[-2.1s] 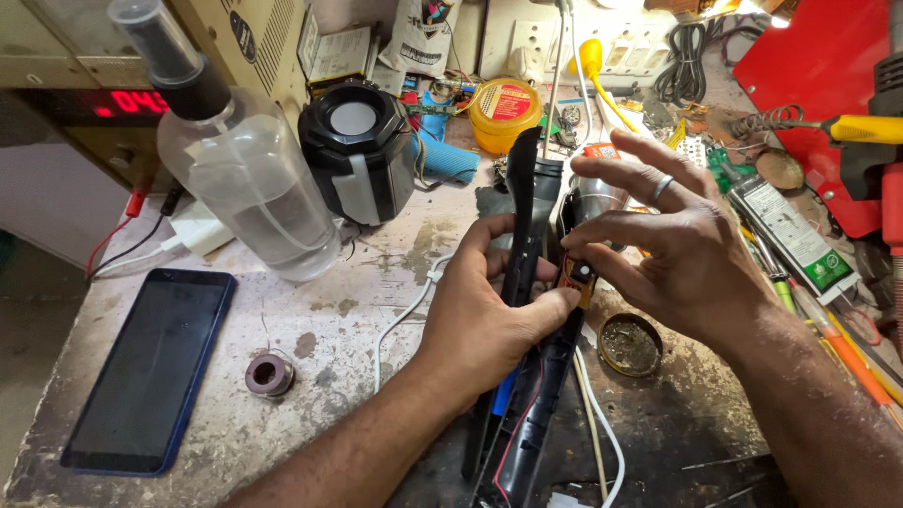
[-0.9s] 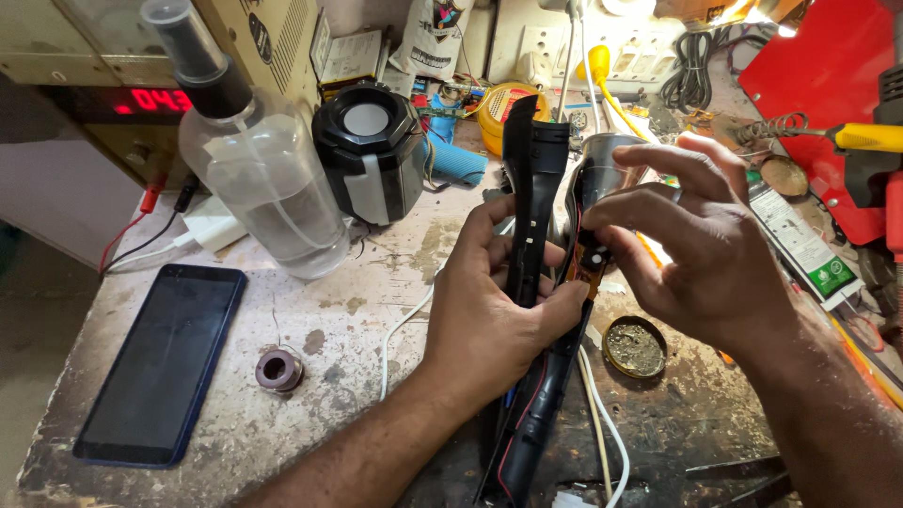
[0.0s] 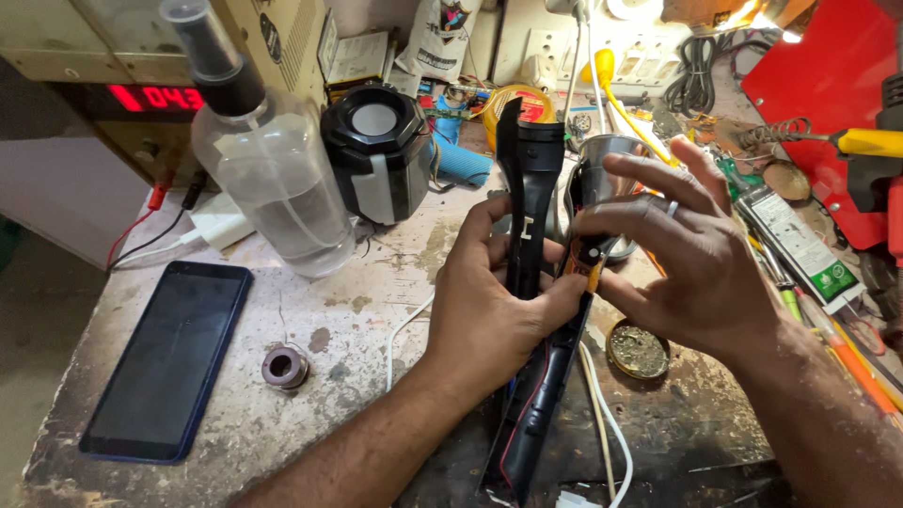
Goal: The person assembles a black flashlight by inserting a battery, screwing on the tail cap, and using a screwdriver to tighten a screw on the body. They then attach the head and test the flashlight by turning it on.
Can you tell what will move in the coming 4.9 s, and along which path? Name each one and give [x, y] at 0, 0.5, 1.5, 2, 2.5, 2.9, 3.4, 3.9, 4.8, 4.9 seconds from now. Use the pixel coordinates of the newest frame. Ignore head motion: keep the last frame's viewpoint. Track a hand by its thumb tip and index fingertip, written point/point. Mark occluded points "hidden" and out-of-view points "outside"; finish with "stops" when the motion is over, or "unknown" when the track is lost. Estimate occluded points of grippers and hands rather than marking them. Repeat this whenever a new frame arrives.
black flashlight: [550, 299] [552, 300] [563, 293] [561, 292] [562, 290] [575, 291] [559, 280] [528, 263] [515, 256] [517, 256]
left hand: [579, 285]/[521, 204] [582, 278]/[523, 205] [553, 236]/[542, 210] [546, 232]/[547, 212] [556, 242]/[574, 238] [574, 259]/[576, 236] [558, 249]/[569, 226] [545, 245]/[538, 206] [529, 231]/[516, 201] [528, 230]/[518, 204]
right hand: [585, 273]/[586, 223] [586, 278]/[558, 257] [677, 187]/[667, 118] [674, 190]/[662, 116] [648, 180]/[668, 115] [627, 186]/[664, 121] [582, 190]/[613, 109] [557, 179]/[600, 113] [536, 332]/[530, 272] [536, 332]/[529, 267]

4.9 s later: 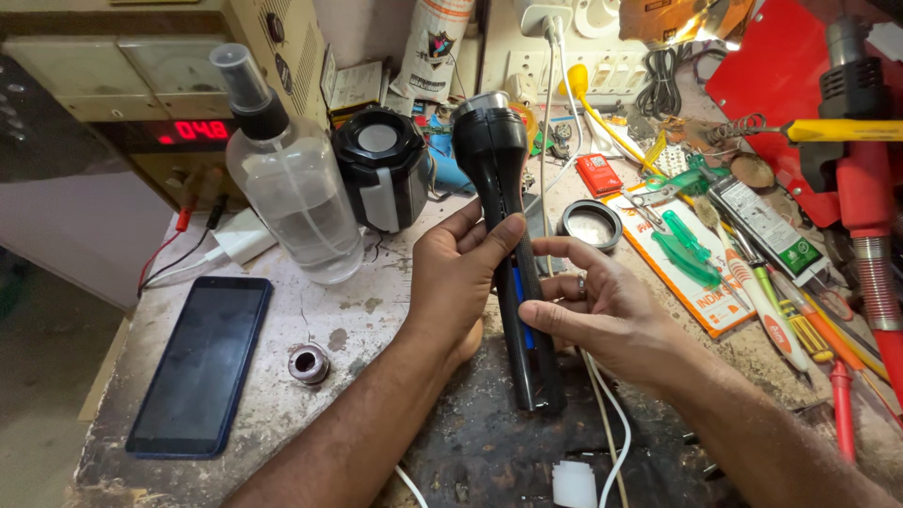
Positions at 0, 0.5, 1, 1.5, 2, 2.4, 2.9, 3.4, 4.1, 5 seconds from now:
black flashlight: [509, 246] [513, 243] [515, 235] [521, 230] [522, 232] [553, 242] [589, 225] [586, 240] [547, 241] [530, 261]
left hand: [516, 221]/[507, 202] [514, 223]/[512, 209] [516, 221]/[514, 199] [544, 241]/[524, 190] [560, 251]/[535, 193] [571, 266]/[514, 188] [608, 297]/[598, 261] [620, 321]/[593, 324] [589, 275]/[577, 286] [529, 221]/[551, 263]
right hand: [531, 308]/[521, 256] [535, 304]/[530, 250] [531, 310]/[531, 246] [531, 310]/[532, 251] [525, 329]/[541, 251] [633, 212]/[598, 168] [641, 164]/[649, 127] [607, 241]/[572, 172] [572, 215]/[541, 195] [534, 386]/[597, 341]

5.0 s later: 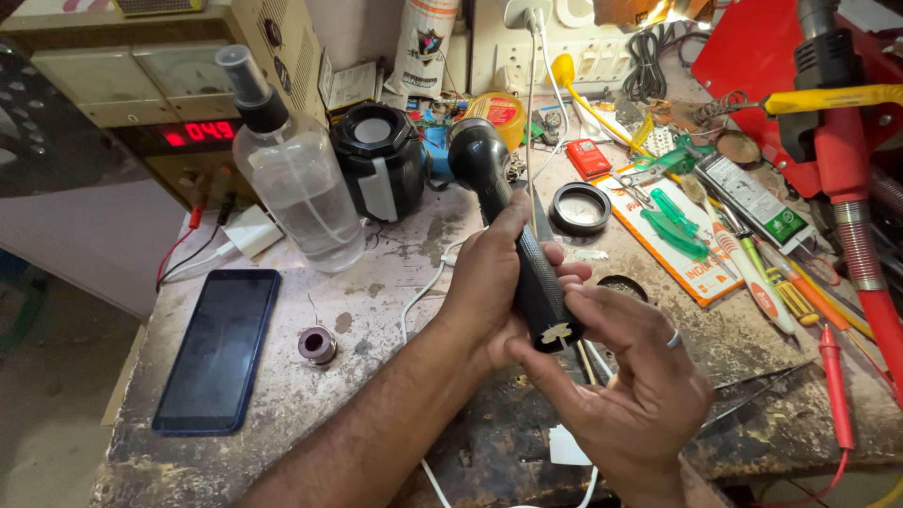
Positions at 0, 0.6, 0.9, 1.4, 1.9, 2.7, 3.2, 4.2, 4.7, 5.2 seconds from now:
black flashlight: [514, 229] [522, 237] [517, 234] [519, 209] [526, 205] [517, 166] [511, 203] [526, 210] [529, 202] [553, 211]
white plastic tail cap: [569, 446] [569, 446] [569, 446] [569, 446] [602, 344] [621, 364] [606, 384] [599, 393] [637, 350] [593, 338]
left hand: [513, 192]/[537, 234] [547, 229]/[548, 253] [542, 221]/[547, 251] [535, 194]/[539, 213] [535, 179]/[543, 199] [558, 190]/[550, 173] [515, 183]/[539, 212] [511, 186]/[546, 212] [516, 190]/[565, 223] [559, 207]/[578, 246]
right hand: [519, 343]/[575, 295] [523, 344]/[578, 320] [518, 345]/[579, 313] [563, 446]/[594, 382] [579, 377]/[640, 323] [565, 349]/[570, 327] [527, 369]/[579, 331] [530, 348]/[583, 331] [598, 314]/[592, 291] [574, 295]/[540, 254]

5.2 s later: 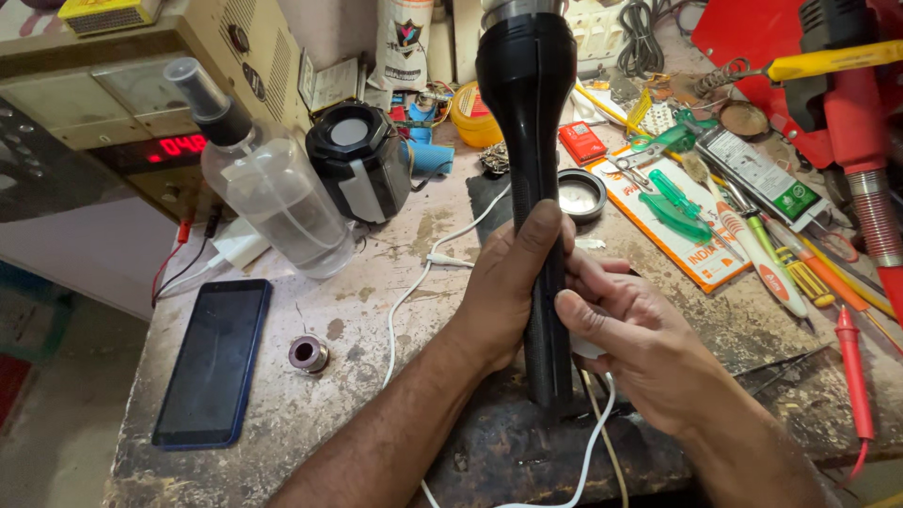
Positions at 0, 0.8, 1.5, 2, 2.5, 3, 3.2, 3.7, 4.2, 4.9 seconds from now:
black flashlight: [538, 212] [530, 196] [522, 207] [544, 211] [539, 211] [506, 212] [530, 231] [513, 241] [508, 238] [481, 226]
white plastic tail cap: [587, 343] [587, 324] [583, 341] [596, 375] [579, 374] [583, 281] [585, 241] [567, 228] [555, 234] [573, 227]
left hand: [540, 210]/[567, 247] [510, 202]/[559, 235] [522, 181]/[543, 180] [560, 224]/[580, 206] [542, 195]/[560, 200] [545, 198]/[537, 205] [563, 232]/[563, 208] [546, 227]/[551, 212] [538, 230]/[539, 229] [514, 205]/[508, 219]
right hand: [563, 300]/[529, 256] [535, 321]/[522, 311] [539, 329]/[516, 314] [594, 311]/[534, 348] [559, 326]/[525, 333] [593, 231]/[575, 227] [554, 193]/[533, 190] [559, 177]/[527, 201] [527, 188]/[524, 217] [585, 197]/[548, 165]

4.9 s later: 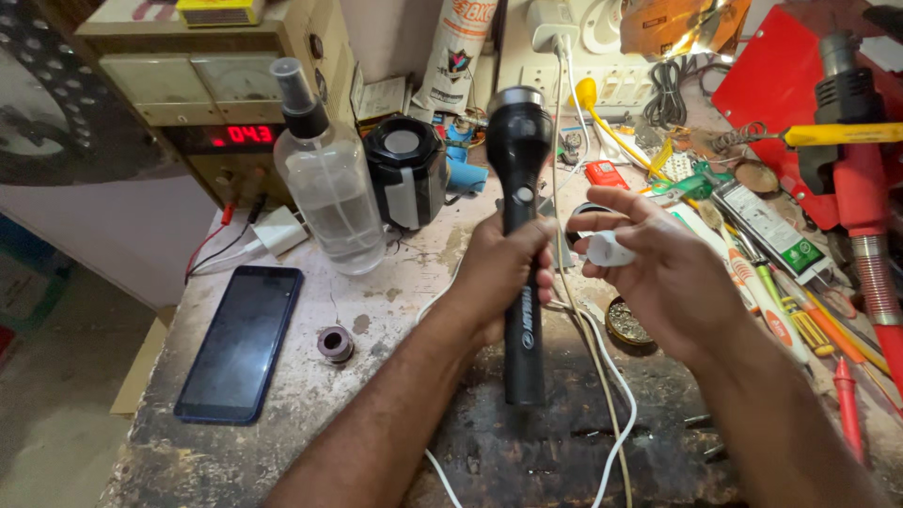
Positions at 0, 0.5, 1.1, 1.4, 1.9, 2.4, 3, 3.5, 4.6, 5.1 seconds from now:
black flashlight: [521, 240] [531, 241] [561, 240] [564, 238] [555, 229] [560, 230] [575, 232] [562, 229] stops
white plastic tail cap: [608, 250] [640, 356] [620, 374] [625, 372] [646, 362] [633, 367] [629, 397] [624, 394] [654, 381] [661, 395]
left hand: [554, 224]/[546, 237] [548, 192]/[546, 208] [561, 178]/[562, 192] [563, 183]/[564, 195] [558, 169]/[558, 182] [559, 174]/[559, 189] [597, 175]/[577, 197] [588, 173]/[570, 196] [555, 173]/[547, 200] [569, 177]/[556, 203]
right hand: [624, 224]/[590, 192] [669, 383]/[636, 323] [615, 399]/[648, 363] [615, 400]/[650, 363] [637, 399]/[669, 352] [627, 393]/[659, 361] [632, 426]/[664, 341] [616, 418]/[629, 334] [637, 402]/[680, 364] [645, 416]/[684, 377]

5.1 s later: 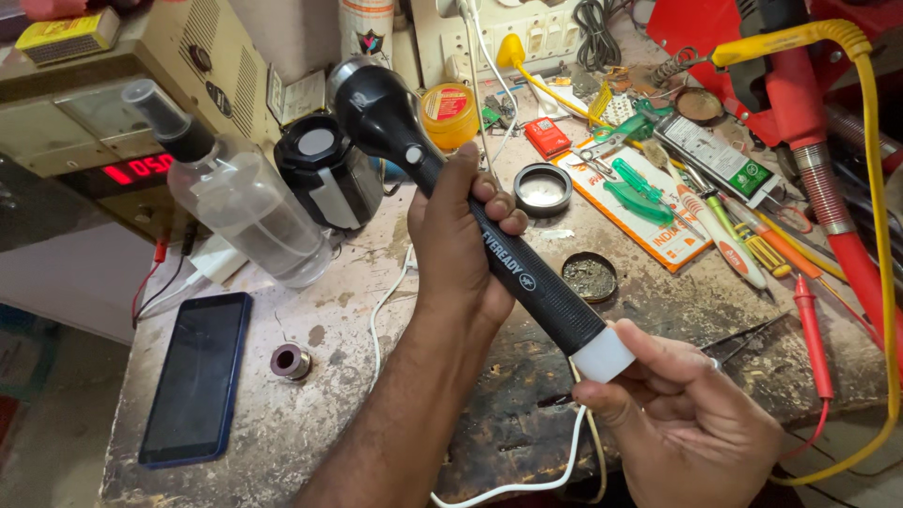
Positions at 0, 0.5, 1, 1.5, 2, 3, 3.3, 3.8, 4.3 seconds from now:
black flashlight: [470, 209] [486, 200] [489, 193] [482, 189] [457, 191] [452, 188] [444, 178] [490, 195] [500, 199]
white plastic tail cap: [602, 356] [583, 343] [581, 359] [587, 349] [596, 342] [579, 321] [579, 319] [615, 307] [630, 309]
left hand: [468, 145]/[463, 175] [477, 152]/[500, 182] [495, 145]/[507, 188] [479, 148]/[498, 185] [464, 151]/[496, 214] [465, 151]/[477, 192] [472, 150]/[481, 185] [490, 152]/[500, 179] [496, 151]/[514, 178]
right hand: [589, 380]/[623, 332] [562, 367]/[607, 329] [586, 381]/[610, 352] [564, 383]/[618, 329] [560, 350]/[609, 322] [552, 327]/[590, 304] [550, 323]/[584, 303] [607, 329]/[610, 277] [609, 339]/[637, 282]

